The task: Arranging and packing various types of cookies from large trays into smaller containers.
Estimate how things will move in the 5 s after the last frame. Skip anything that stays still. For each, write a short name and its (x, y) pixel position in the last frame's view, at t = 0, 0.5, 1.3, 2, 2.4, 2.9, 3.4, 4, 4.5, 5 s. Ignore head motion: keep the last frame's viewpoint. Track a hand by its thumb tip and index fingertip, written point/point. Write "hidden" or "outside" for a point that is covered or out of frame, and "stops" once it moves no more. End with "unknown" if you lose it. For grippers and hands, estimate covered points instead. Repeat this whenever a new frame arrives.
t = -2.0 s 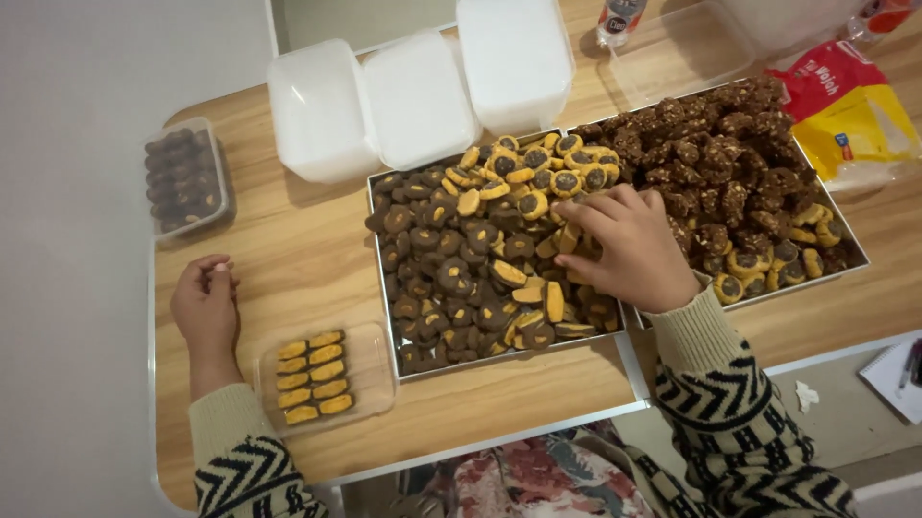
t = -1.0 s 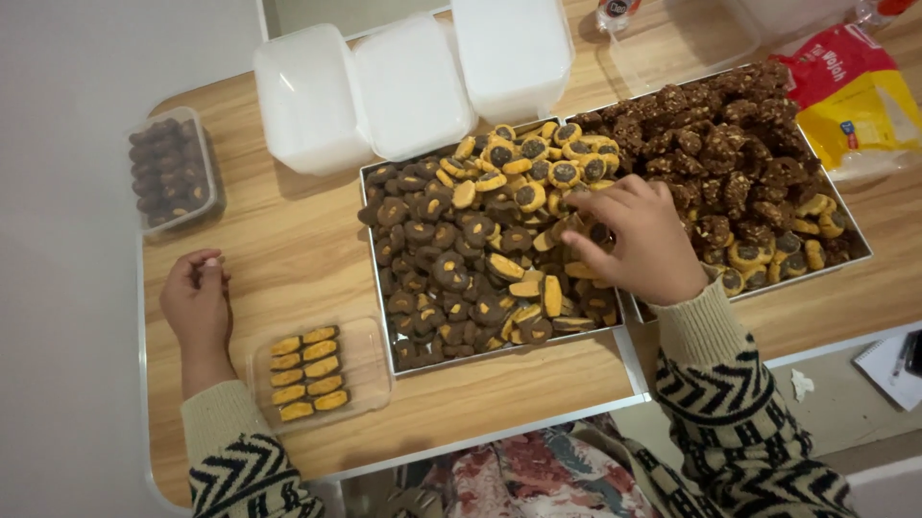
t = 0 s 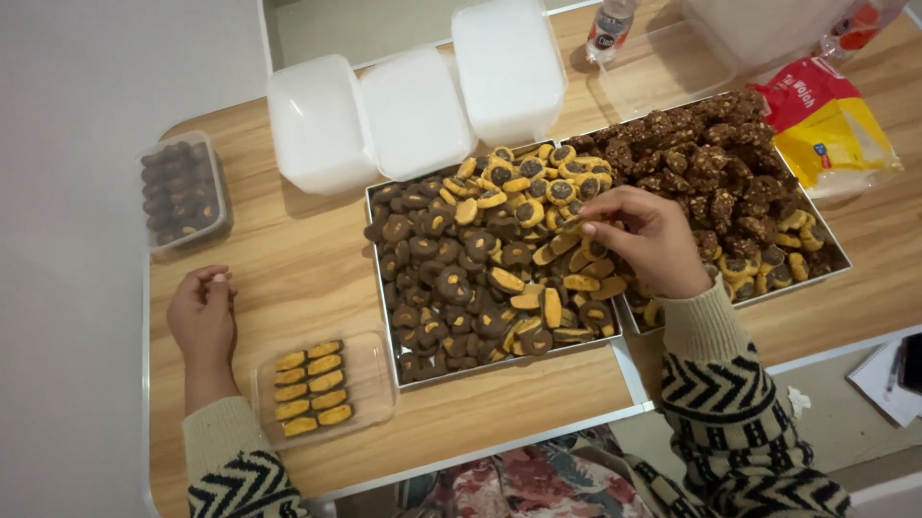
yellow cookie with chocolate center: (579, 220) (590, 204) (567, 220) (550, 252) (538, 269) (539, 279) (539, 279) (539, 279) hidden hidden
right hand: (581, 230)/(580, 216) (592, 220)/(597, 195) (565, 233)/(572, 213) (563, 261)/(553, 243) (546, 276)/(539, 264) (575, 238)/(570, 234) (564, 257)/(563, 250) (554, 261)/(562, 257) (537, 262)/(559, 252) (539, 256)/(558, 244)

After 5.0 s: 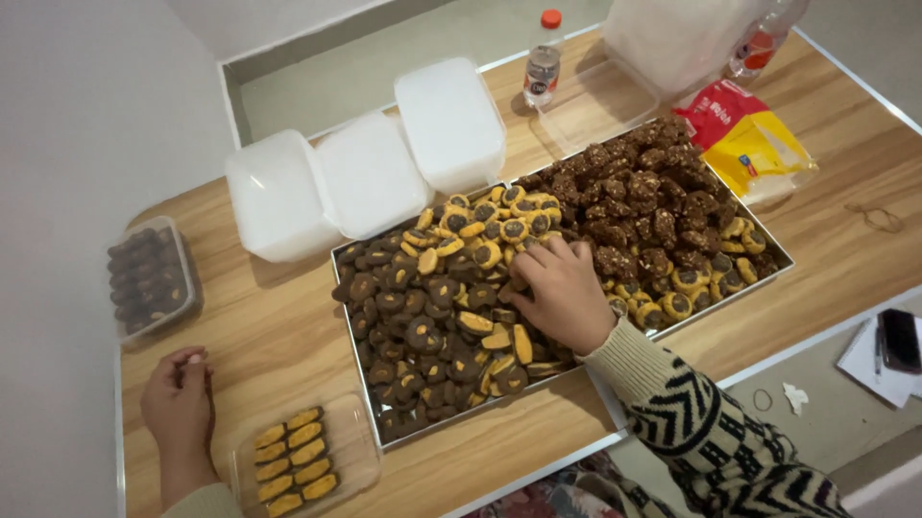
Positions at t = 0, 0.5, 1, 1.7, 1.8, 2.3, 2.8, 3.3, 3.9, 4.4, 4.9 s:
yellow cookie with chocolate center: hidden hidden (515, 277) (522, 270) (522, 270) (535, 273) (423, 365) (386, 414) (348, 463) (355, 463) (344, 472)
right hand: (506, 294)/(522, 281) (520, 277)/(512, 270) (532, 264)/(533, 249) (542, 258)/(544, 247) (542, 258)/(543, 247) (549, 258)/(557, 237) (439, 352)/(438, 341) (351, 451)/(338, 450) (362, 453)/(349, 447) (379, 444)/(348, 431) (380, 444)/(342, 440)

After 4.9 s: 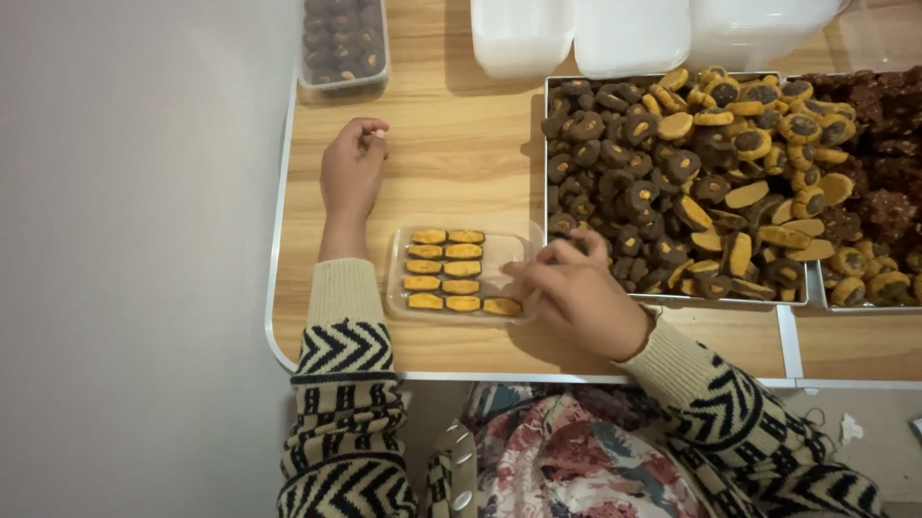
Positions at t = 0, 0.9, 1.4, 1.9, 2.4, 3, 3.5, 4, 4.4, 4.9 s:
yellow cookie with chocolate center: (501, 305) (498, 305) (500, 305) (494, 310) (480, 307) (478, 306) (499, 308) (501, 310) stops
yellow cookie with dark edges: (425, 301) (425, 301) (425, 301) (425, 301) (406, 289) (409, 290) (409, 290) (409, 290) (418, 284) (413, 300)
yellow cookie with dark edges: (462, 302) (462, 302) (462, 302) (462, 302) (442, 301) (444, 300) (444, 300) hidden hidden hidden
left hand: (379, 138)/(387, 131) (381, 136)/(389, 130) (389, 140)/(394, 133) (400, 144)/(404, 139) stops
right hand: (542, 294)/(512, 275) (530, 309)/(505, 295) (512, 308)/(520, 305) (519, 313)/(516, 310) (524, 315)/(505, 311) (502, 312)/(490, 310) (506, 310)/(513, 312) (427, 290)/(419, 276) (411, 305)/(408, 287) (416, 303)/(412, 291)

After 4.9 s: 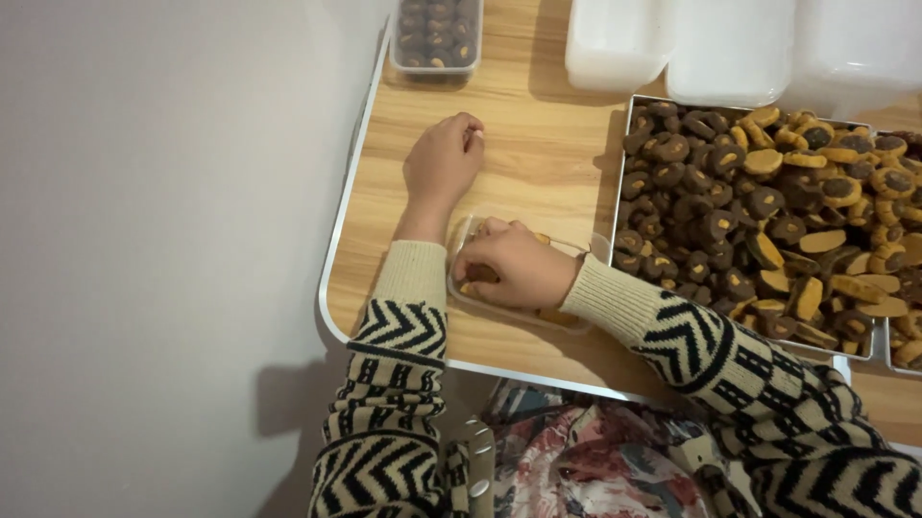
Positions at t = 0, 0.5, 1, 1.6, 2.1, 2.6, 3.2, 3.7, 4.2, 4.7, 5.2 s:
right hand: (469, 292)/(467, 279) (496, 281)/(491, 282) (500, 295)/(499, 297) (505, 286)/(512, 292) (519, 299)/(517, 294) (523, 305)/(511, 283) (485, 291)/(495, 281) (488, 293)/(507, 292) (475, 290)/(480, 284) (491, 285)/(487, 279) (514, 274)/(512, 263)

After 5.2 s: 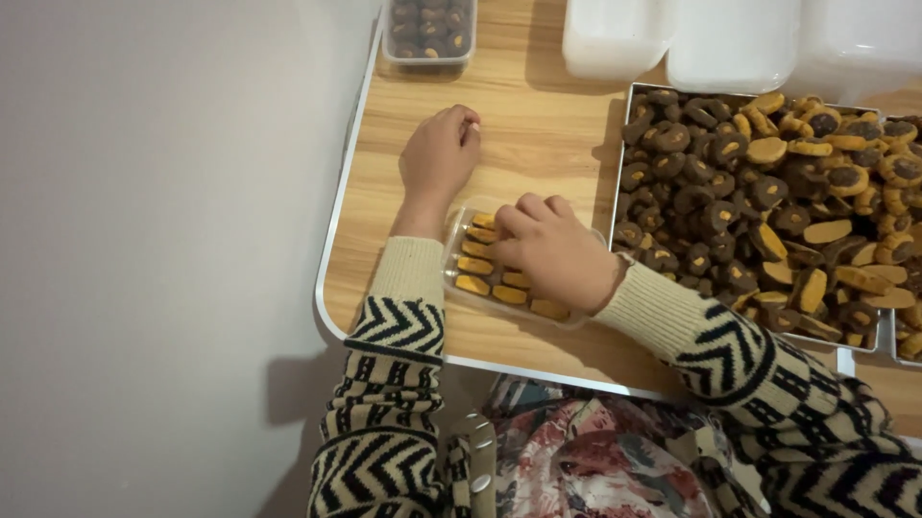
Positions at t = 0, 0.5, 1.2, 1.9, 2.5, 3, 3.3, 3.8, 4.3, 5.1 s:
yellow cookie with chocolate center: hidden hidden hidden hidden hidden hidden hidden hidden (875, 150) (889, 165)
right hand: (514, 269)/(511, 258) (536, 303)/(556, 309) (540, 292)/(555, 285) (558, 267)/(564, 262) (548, 307)/(555, 297) (560, 299)/(547, 297) (587, 281)/(562, 272) (823, 165)/(804, 142) (883, 158)/(874, 140) (880, 169)/(884, 150)

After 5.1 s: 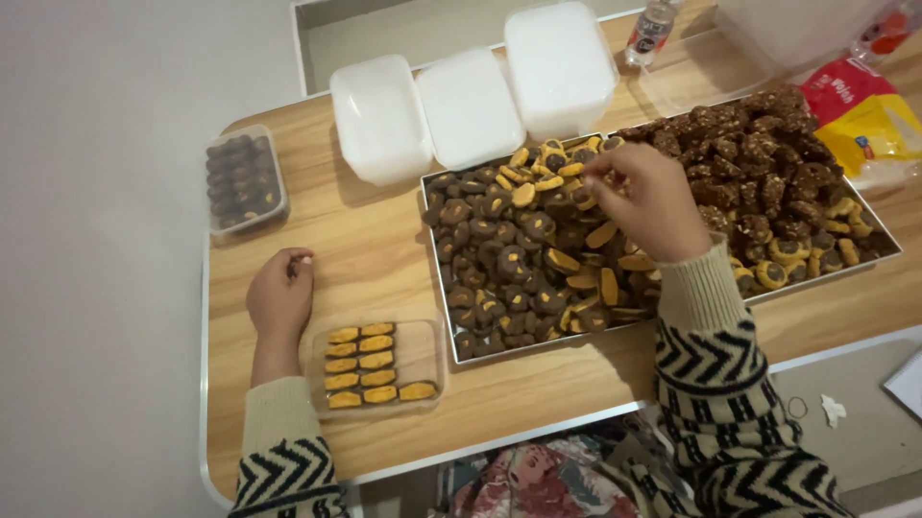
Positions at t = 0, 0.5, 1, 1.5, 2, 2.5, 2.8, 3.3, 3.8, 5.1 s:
clear plastic container of yellow cookies: (377, 366) (377, 366) (377, 366) (377, 366) (377, 366) (377, 366) (377, 366) (383, 354) stops
yellow cookie with chocolate center: (416, 390) (416, 390) (416, 390) (416, 390) (416, 390) (416, 390) (413, 384) (430, 367) (428, 364) (432, 358)
yellow cookie with chocolate center: (592, 181) (562, 258) (500, 295) (426, 337) hidden hidden hidden hidden hidden hidden
right hand: (589, 186)/(583, 173) (567, 273)/(568, 255) (509, 314)/(506, 300) (417, 353)/(425, 332) (429, 361)/(428, 342) (438, 356)/(434, 329) (432, 383)/(421, 364) (440, 367)/(440, 362) (443, 354)/(440, 358) (437, 324)/(439, 336)

